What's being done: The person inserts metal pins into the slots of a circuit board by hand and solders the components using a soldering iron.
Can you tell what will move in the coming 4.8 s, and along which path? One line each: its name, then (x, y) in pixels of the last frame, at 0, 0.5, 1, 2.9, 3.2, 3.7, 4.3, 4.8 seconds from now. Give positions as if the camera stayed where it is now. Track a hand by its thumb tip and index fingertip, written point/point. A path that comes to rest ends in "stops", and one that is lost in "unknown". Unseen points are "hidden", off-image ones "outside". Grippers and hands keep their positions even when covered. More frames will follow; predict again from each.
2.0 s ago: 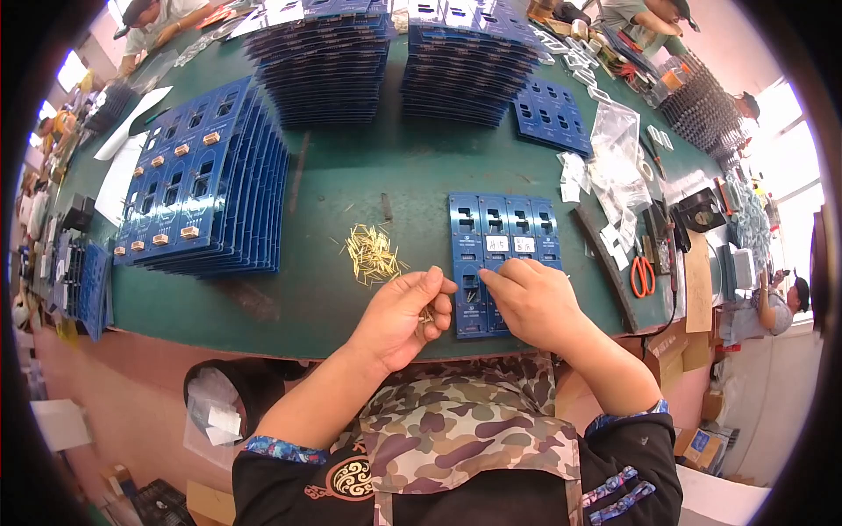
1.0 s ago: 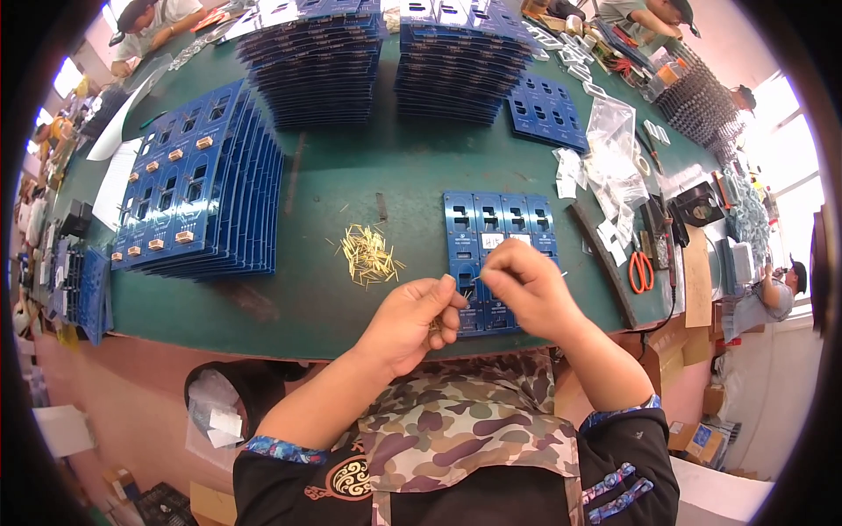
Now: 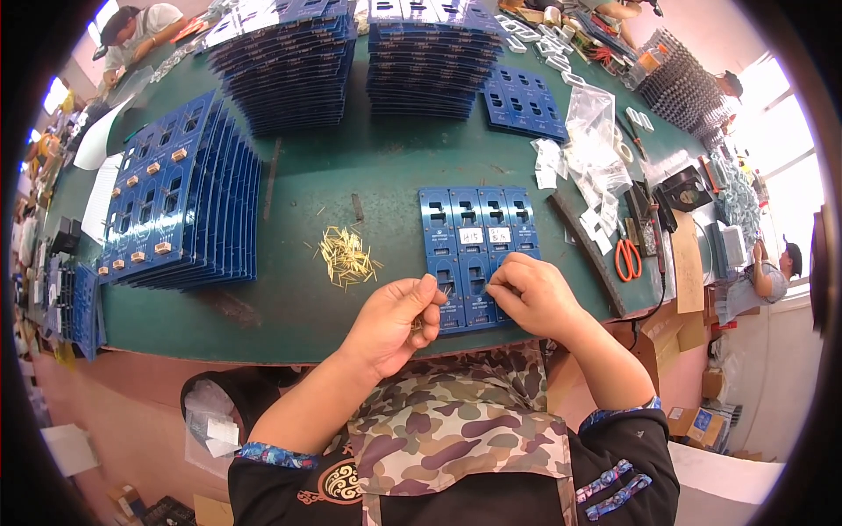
single brass pin: hidden hidden hidden hidden hidden hidden (442, 292) (485, 278)
right hand: (494, 291)/(500, 289) (501, 296)/(497, 285) (498, 307)/(493, 294) (494, 296)/(494, 289) (500, 299)/(494, 287) (489, 298)/(483, 286) (453, 295)/(451, 288) (494, 278)/(498, 275)

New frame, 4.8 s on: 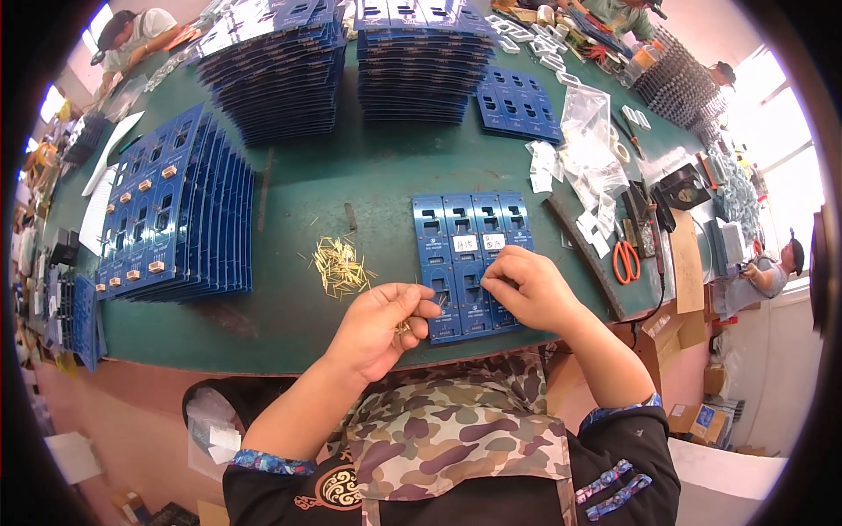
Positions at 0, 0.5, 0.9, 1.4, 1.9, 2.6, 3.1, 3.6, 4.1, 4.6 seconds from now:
handful of brass pins: (403, 327) (397, 322) (396, 326) (399, 317) (395, 301) (394, 314) stops
single brass pin: hidden hidden hidden hidden hidden (465, 279) (483, 280) (479, 284) stops
left hand: (413, 288)/(427, 296) (407, 284)/(423, 291) (407, 287)/(421, 288) (395, 268)/(422, 284) (368, 258)/(410, 264) (400, 283)/(413, 276) (398, 283)/(412, 283) (403, 283)/(417, 289) (402, 282)/(415, 290) (402, 282)/(409, 289)
right hand: (490, 285)/(494, 281) (484, 290)/(488, 285) (487, 298)/(485, 289) (456, 298)/(448, 284) (429, 330)/(408, 316) (470, 270)/(472, 283) (491, 281)/(493, 278) (486, 284)/(490, 280) (485, 286)/(489, 282) (486, 291)/(486, 284)

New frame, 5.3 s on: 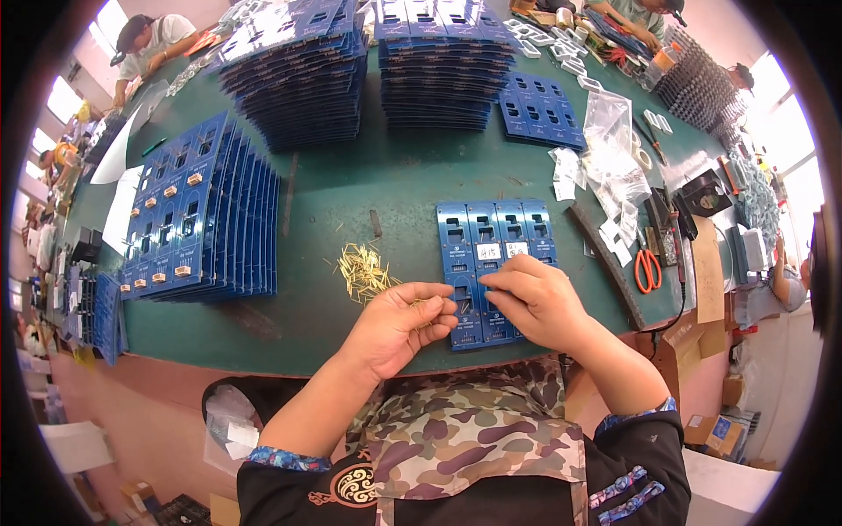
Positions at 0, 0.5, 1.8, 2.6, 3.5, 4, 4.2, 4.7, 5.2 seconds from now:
handful of brass pins: (417, 323) (419, 325) (416, 317) (416, 320) (418, 322) (428, 333) stops
single brass pin: hidden hidden (494, 263) (504, 288) (501, 293) hidden hidden hidden hidden
left hand: (435, 297)/(446, 289) (431, 292)/(442, 300) (422, 290)/(438, 283) (424, 292)/(436, 285) (424, 288)/(437, 288) (433, 288)/(452, 304) (436, 291)/(455, 312) stops
right hand: (494, 297)/(488, 283) (454, 308)/(448, 292) (499, 269)/(505, 265) (513, 289)/(517, 286) (519, 304)/(510, 292) (460, 307)/(454, 287) (457, 304)/(449, 288) stops

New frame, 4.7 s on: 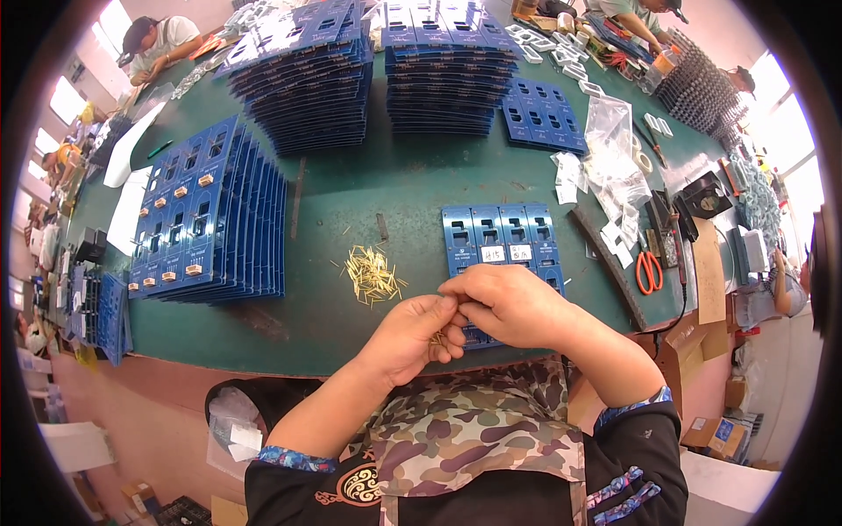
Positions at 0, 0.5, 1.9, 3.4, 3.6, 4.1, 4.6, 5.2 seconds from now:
handful of brass pins: (437, 338) (436, 335) (393, 313) (388, 330) (369, 317) (373, 291) (350, 300) (344, 311)
left hand: (447, 294)/(461, 318) (448, 293)/(459, 315) (390, 272)/(406, 287) (386, 290)/(399, 303) (365, 281)/(381, 287) (349, 262)/(382, 260) (319, 270)/(349, 269) (319, 277)/(343, 279)
right hand: (467, 308)/(447, 288) (468, 308)/(449, 286) (456, 308)/(448, 294) (435, 286)/(439, 283) (432, 308)/(431, 294) (391, 325)/(376, 311) (424, 371)/(422, 359) (414, 310)/(415, 304)

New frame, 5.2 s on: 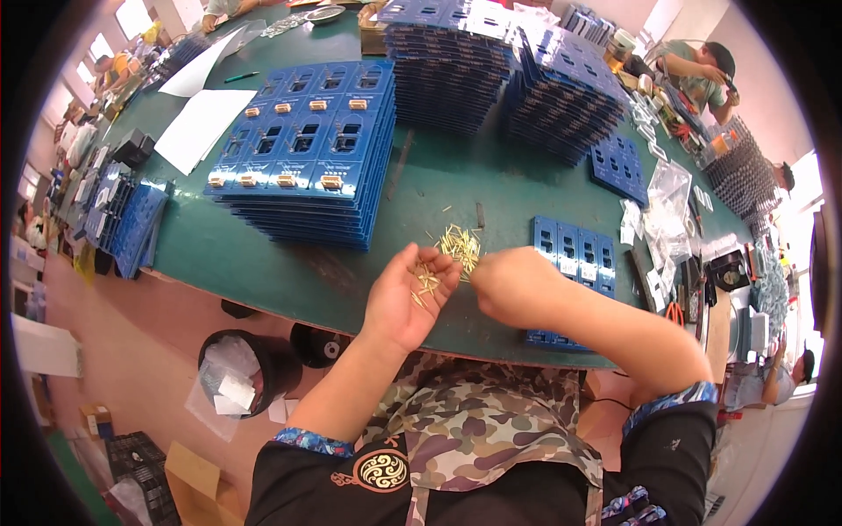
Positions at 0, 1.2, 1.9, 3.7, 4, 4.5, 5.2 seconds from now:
handful of brass pins: (425, 283) (480, 283) (484, 282) (519, 321) stops
single brass pin: hidden (588, 267) (596, 309) (581, 323) (578, 321) (584, 324) hidden
left hand: (409, 244)/(433, 252) (485, 252)/(498, 257) (490, 257)/(500, 263) (540, 294)/(545, 298) (538, 297)/(545, 297) (537, 299)/(544, 298) (530, 286)/(541, 301)
right hand: (490, 299)/(491, 294) (595, 267)/(592, 270) (602, 310)/(604, 311) (585, 327)/(588, 326) (585, 328)/(587, 320) (591, 334)/(591, 320) (589, 328)/(592, 313)

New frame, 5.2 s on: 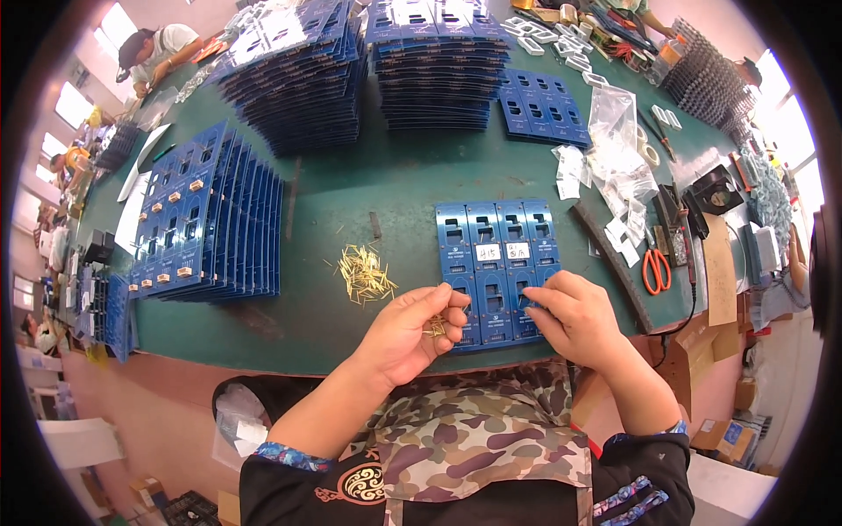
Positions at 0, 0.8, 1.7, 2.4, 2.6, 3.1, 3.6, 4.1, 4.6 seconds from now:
handful of brass pins: (435, 325) (423, 309) (420, 321) (417, 322) (421, 326) (433, 339) (429, 334) stops
single brass pin: hidden (481, 264) (532, 303) (532, 309) (528, 302) hidden hidden hidden hidden
single brass pin: hidden hidden hidden hidden hidden (451, 303) (520, 299) (528, 290) (525, 293)
left hand: (441, 288)/(461, 300) (418, 285)/(436, 274) (426, 297)/(436, 290) (422, 288)/(436, 293) (424, 289)/(442, 298) (439, 297)/(455, 310) stops
right hand: (532, 315)/(530, 298) (492, 268)/(495, 265) (540, 305)/(544, 303) (543, 316)/(539, 306) (536, 310)/(534, 300) (464, 312)/(456, 290) (527, 296)/(527, 289) (537, 291)/(537, 287) (533, 296)/(534, 293)

